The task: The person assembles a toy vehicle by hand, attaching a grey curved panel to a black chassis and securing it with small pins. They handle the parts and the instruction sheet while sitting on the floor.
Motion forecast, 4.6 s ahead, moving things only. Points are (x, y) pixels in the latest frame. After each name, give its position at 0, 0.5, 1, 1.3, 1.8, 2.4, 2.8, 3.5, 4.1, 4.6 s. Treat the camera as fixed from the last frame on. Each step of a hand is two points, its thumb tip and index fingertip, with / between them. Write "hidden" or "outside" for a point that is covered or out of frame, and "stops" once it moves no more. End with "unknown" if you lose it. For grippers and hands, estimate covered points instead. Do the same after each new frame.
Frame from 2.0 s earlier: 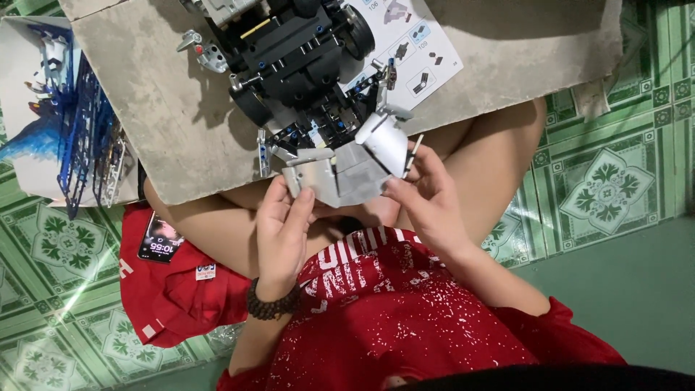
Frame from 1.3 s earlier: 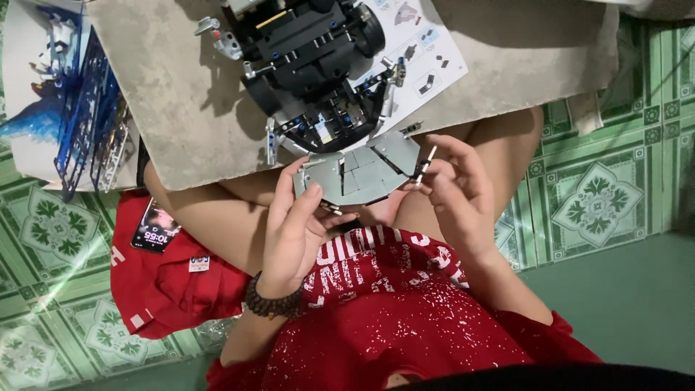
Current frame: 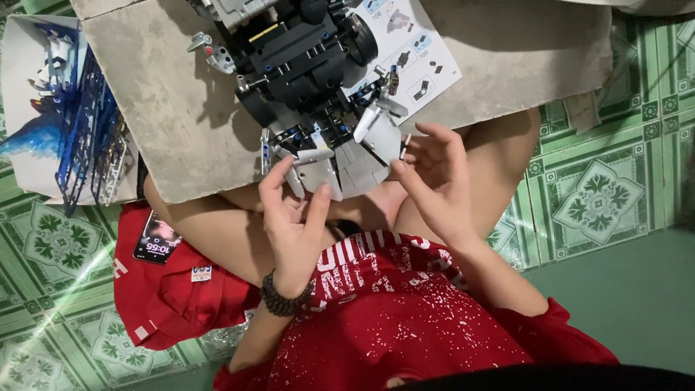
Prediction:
grey curved hood panel: (354, 168) (343, 168) (350, 158) (350, 162) (346, 161) (351, 146) (343, 138) (340, 127) (352, 131) (348, 136)
left hand: (331, 191)/(291, 160) (324, 199)/(294, 169) (326, 190)/(315, 165) (321, 190)/(317, 180) (319, 180)/(265, 168) (300, 184)/(245, 154) (284, 166)/(241, 139) (292, 162)/(261, 121) (335, 164)/(341, 110) (337, 174)/(344, 118)
right hand: (393, 164)/(418, 125) (383, 164)/(408, 134) (385, 157)/(407, 132) (389, 163)/(404, 145) (386, 156)/(398, 137) (392, 130)/(404, 102) (386, 129)/(410, 88) (380, 127)/(412, 86) (405, 148)/(422, 96) (415, 147)/(396, 115)

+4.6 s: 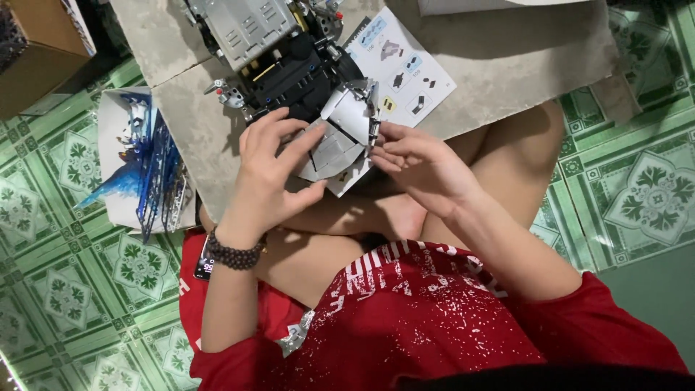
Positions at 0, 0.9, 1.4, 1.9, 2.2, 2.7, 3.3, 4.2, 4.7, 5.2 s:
grey curved hood panel: (335, 143) (326, 158) (314, 157) (312, 149) (303, 153) (282, 136) (264, 170) (274, 175) (269, 163) (279, 149)
black toy car chassis: (285, 74) (284, 99) (273, 98) (270, 79) (260, 76) (247, 72) (229, 98) (228, 99) (230, 89) (222, 99)
left hand: (328, 177)/(324, 127) (304, 196)/(315, 146) (293, 193)/(299, 139) (302, 218)/(290, 134) (301, 226)/(280, 143) (275, 195)/(242, 144) (245, 201)/(227, 179) (254, 196)/(244, 176) (191, 233)/(168, 190) (176, 225)/(159, 206)
right hand: (390, 146)/(383, 126) (362, 197)/(341, 159) (357, 202)/(335, 161) (337, 158)/(344, 138) (344, 145)/(343, 144) (333, 139)/(335, 150) (305, 182)/(296, 137) (289, 164)/(289, 162) (292, 157)/(287, 152) (300, 144)/(293, 142)

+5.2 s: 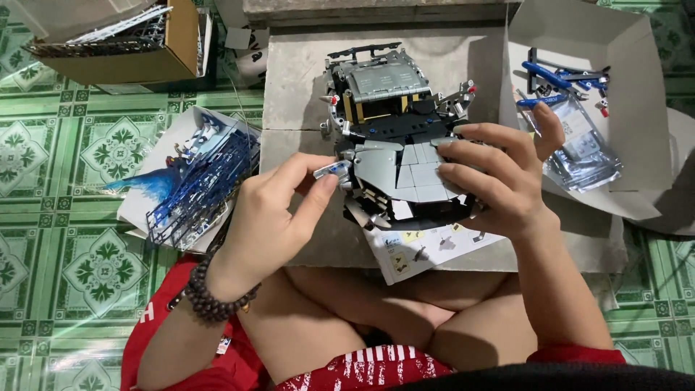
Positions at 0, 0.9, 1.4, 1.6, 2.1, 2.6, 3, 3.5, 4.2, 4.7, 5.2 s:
grey curved hood panel: (418, 172) (418, 168) (421, 174) (427, 175) (418, 178) (412, 180) (417, 177) (417, 189) (410, 184) (409, 189) (418, 190)
black toy car chassis: (400, 125) (395, 121) (412, 117) (420, 121) (422, 128) (420, 132) (420, 128) (417, 131) (411, 134) (391, 144) (386, 142)
left hand: (331, 182)/(331, 163) (327, 208)/(344, 200) (386, 219)/(408, 150) (384, 190)/(409, 151) (373, 201)/(406, 167) (374, 203)/(399, 167) (393, 200)/(402, 166) (387, 190)/(402, 173) (398, 243)/(405, 162) (273, 188)/(274, 160) (291, 238)/(287, 233)
right hand: (436, 174)/(436, 169) (439, 171)/(438, 167) (441, 173)/(443, 171) (446, 165)/(446, 159) (444, 167)/(468, 133) (430, 178)/(484, 127) (431, 177)/(429, 172) (433, 179)/(433, 181) (428, 171)/(425, 169) (434, 187)/(431, 178) (431, 172)/(444, 178)

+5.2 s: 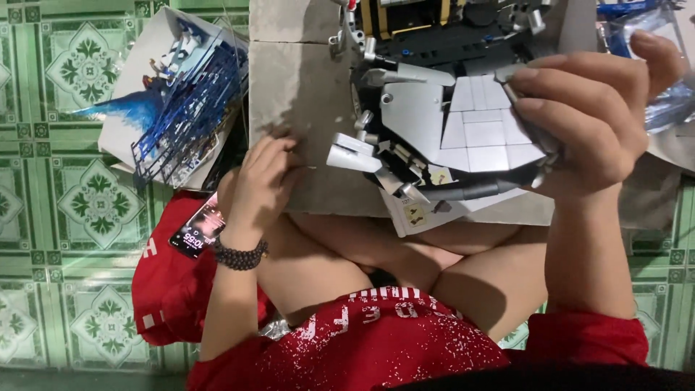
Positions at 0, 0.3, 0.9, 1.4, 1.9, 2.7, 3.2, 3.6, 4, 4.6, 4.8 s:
grey curved hood panel: (476, 123) (479, 121) (484, 127) (475, 140) (477, 147) (464, 155) (439, 169) (433, 166) (459, 174) (449, 210) (454, 212)
black toy car chassis: (445, 49) (447, 43) (452, 49) (446, 58) (442, 63) (433, 73) (426, 91) stops
small white pin: (311, 167) (323, 159) hidden hidden hidden (394, 184) (374, 197) (374, 184) (451, 185) stops
left hand: (302, 170)/(298, 164) (311, 162)/(314, 149) (363, 148)/(358, 146) (387, 138)/(384, 136) (390, 153)/(385, 154) (379, 170)/(373, 178) (367, 188)/(367, 194) (369, 180)/(367, 177) (464, 175)/(440, 169) (443, 183)/(443, 170) (447, 184)/(444, 170)
right hand: (500, 98)/(518, 109) (496, 112)/(514, 105) (502, 115)/(513, 112) (498, 116)/(509, 122) (500, 109)/(514, 119) (484, 151)/(495, 146) (462, 158)/(428, 140) (435, 174)/(425, 138) (489, 206)/(447, 170) (453, 238)/(444, 199) (454, 238)/(443, 205)

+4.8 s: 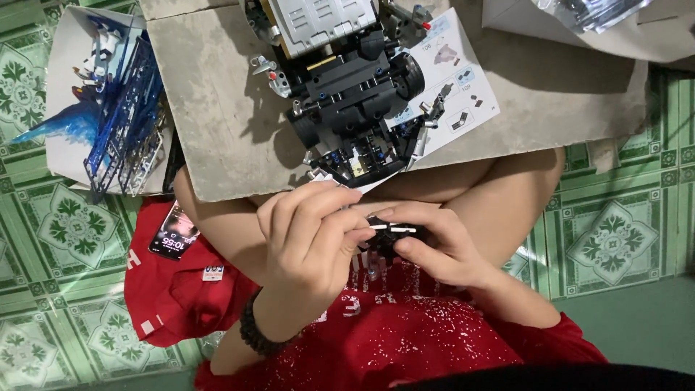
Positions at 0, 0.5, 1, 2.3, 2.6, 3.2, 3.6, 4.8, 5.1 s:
grey curved hood panel: (389, 237) (388, 233) (381, 233) (383, 238) (386, 239) (390, 241) (394, 241) (380, 220) (358, 232)
left hand: (371, 224)/(365, 213) (373, 227)/(367, 215) (366, 221)/(364, 213) (361, 232)/(366, 225) (370, 233)/(372, 225) (376, 244)/(382, 242) (378, 259)/(387, 253) (312, 227)/(308, 213) (285, 232)/(276, 220)
right hand: (399, 246)/(384, 217) (399, 249)/(382, 226) (395, 254)/(379, 236) (395, 265)/(383, 245) (397, 267)/(388, 249) (403, 267)/(393, 251) (405, 265)/(392, 253) (435, 244)/(451, 195) (426, 255)/(438, 228)

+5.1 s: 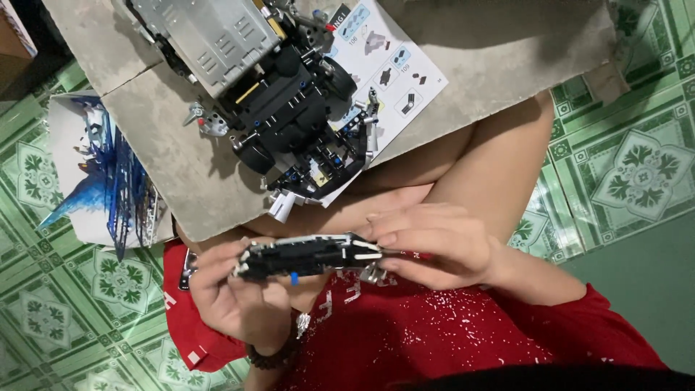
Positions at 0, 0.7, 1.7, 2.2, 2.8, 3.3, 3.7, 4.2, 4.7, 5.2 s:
grey curved hood panel: (309, 257) (338, 274) (323, 267) (327, 268) (347, 261) (375, 261) (380, 265) (376, 271) (372, 265) (370, 265)
left hand: (244, 270)/(232, 261) (279, 256)/(282, 246) (264, 260)/(268, 249) (270, 261)/(277, 250) (313, 281)/(282, 275) (366, 279)/(367, 257) (368, 275)/(375, 258) (363, 272)/(365, 260) (357, 266)/(357, 255) (357, 268)/(356, 261)
right hand: (383, 266)/(381, 241) (403, 333)/(366, 291) (403, 291)/(389, 284) (404, 298)/(394, 286) (409, 252)/(400, 242) (392, 267)/(386, 258) (400, 266)/(389, 258) (378, 261)/(380, 254) (370, 280)/(370, 238) (370, 274)/(369, 241)

